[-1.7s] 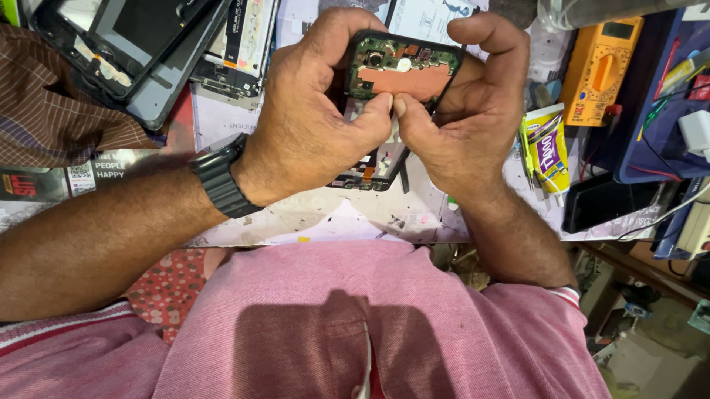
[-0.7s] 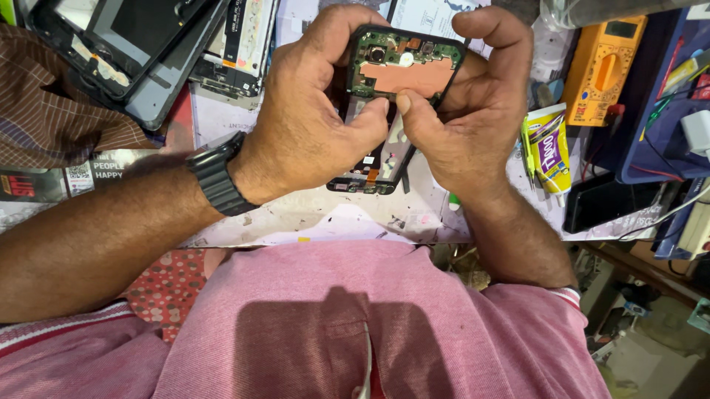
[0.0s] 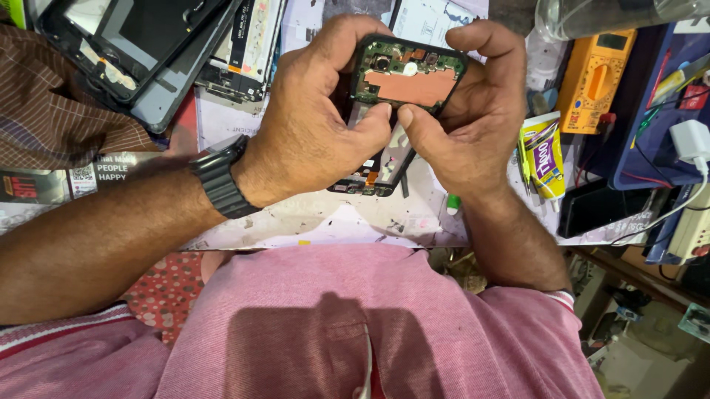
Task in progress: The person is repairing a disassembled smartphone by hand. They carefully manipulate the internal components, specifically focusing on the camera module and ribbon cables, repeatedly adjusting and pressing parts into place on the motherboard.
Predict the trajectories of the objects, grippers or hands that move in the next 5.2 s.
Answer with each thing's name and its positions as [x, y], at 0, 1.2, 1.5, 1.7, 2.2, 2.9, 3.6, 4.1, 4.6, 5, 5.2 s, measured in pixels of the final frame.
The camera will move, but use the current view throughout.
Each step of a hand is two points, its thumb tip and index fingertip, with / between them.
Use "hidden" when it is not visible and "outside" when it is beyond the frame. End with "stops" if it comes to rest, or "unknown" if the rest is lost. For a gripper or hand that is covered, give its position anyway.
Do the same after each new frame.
disassembled smartphone with exposed motherboard: [394, 112] [402, 111] [399, 112] [399, 112] [398, 110] [397, 109] [404, 110] [408, 108] [408, 109] [403, 112] [402, 112]
left hand: [387, 99]/[387, 43] [390, 108]/[388, 47] [387, 100]/[392, 31] [388, 105]/[397, 24] [383, 104]/[393, 35] [382, 104]/[397, 24] [384, 107]/[395, 41] [389, 104]/[395, 39] [388, 111]/[396, 39] [395, 106]/[395, 47] [394, 103]/[392, 45]
right hand: [406, 107]/[463, 34] [415, 99]/[468, 32] [415, 107]/[461, 63] [413, 106]/[428, 92] [407, 113]/[426, 95] [407, 108]/[420, 96] [409, 106]/[444, 94] [423, 111]/[510, 36] [417, 110]/[497, 34] [410, 114]/[479, 42] [409, 111]/[477, 38]

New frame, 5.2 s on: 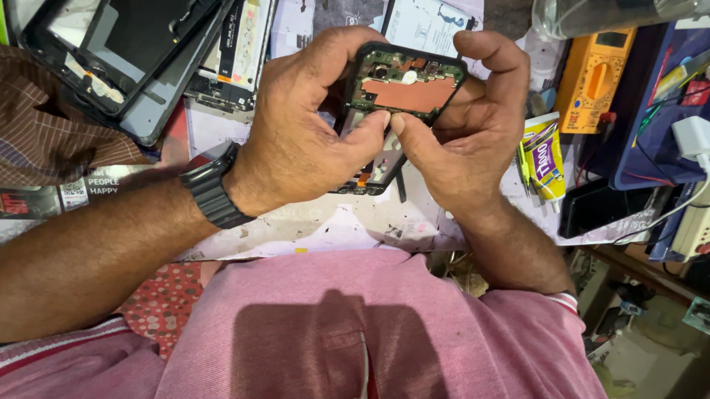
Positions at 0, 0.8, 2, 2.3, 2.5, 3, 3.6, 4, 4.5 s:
left hand: [384, 109]/[380, 51] [380, 111]/[371, 66] stops
right hand: [401, 116]/[469, 41] [397, 119]/[457, 52] [401, 115]/[450, 55] [396, 114]/[448, 50] [396, 115]/[446, 55] [396, 116]/[446, 57] [399, 112]/[446, 49] [401, 112]/[444, 57] [395, 112]/[438, 51]

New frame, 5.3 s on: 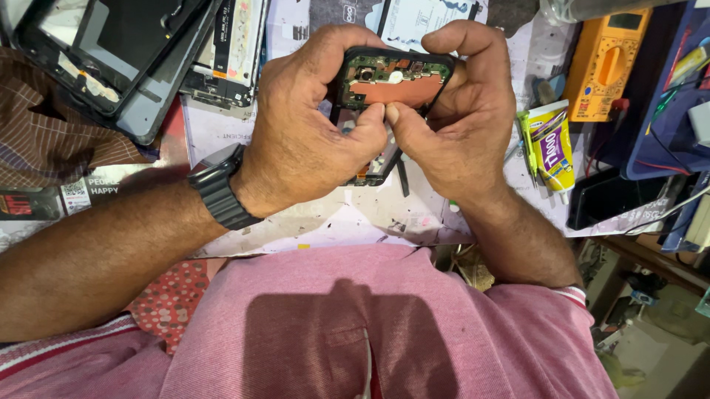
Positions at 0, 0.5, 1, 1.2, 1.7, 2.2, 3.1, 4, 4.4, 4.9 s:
disassembled smartphone with exposed motherboard: [383, 115] [390, 109] [389, 108] [390, 111] [390, 109] [387, 108] [384, 109] [386, 110] [394, 115] [381, 137]
left hand: [381, 106]/[376, 54] [375, 108]/[381, 26] [373, 101]/[382, 14] [374, 104]/[382, 20] [374, 103]/[383, 21] [366, 102]/[383, 20] [377, 98]/[378, 36] [375, 102]/[381, 34] [377, 109]/[389, 18] [381, 117]/[386, 43]
right hand: [395, 107]/[439, 41] [401, 95]/[449, 28] [407, 95]/[443, 32] [404, 93]/[443, 32] [400, 92]/[440, 32] [397, 96]/[442, 33] [396, 99]/[439, 37] [397, 111]/[443, 36] [404, 100]/[451, 23] [398, 126]/[433, 48]

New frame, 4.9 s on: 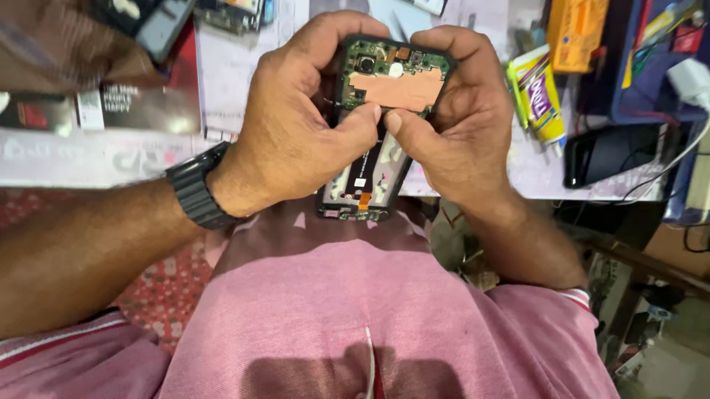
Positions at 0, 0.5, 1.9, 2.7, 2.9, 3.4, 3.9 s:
disassembled smartphone with exposed motherboard: [379, 125] [384, 117] [379, 112] [375, 113] [375, 112] [374, 118] [374, 108]
left hand: [379, 107]/[383, 38] [376, 94]/[371, 27] [369, 100]/[365, 34] [369, 106]/[366, 34] [361, 114]/[359, 40] [354, 119]/[357, 45] [338, 110]/[356, 34]
right hand: [395, 115]/[426, 43] [399, 101]/[425, 26] [394, 104]/[405, 62] [389, 115]/[422, 39] [381, 118]/[419, 57] [384, 125]/[399, 111] [383, 117]/[393, 101]

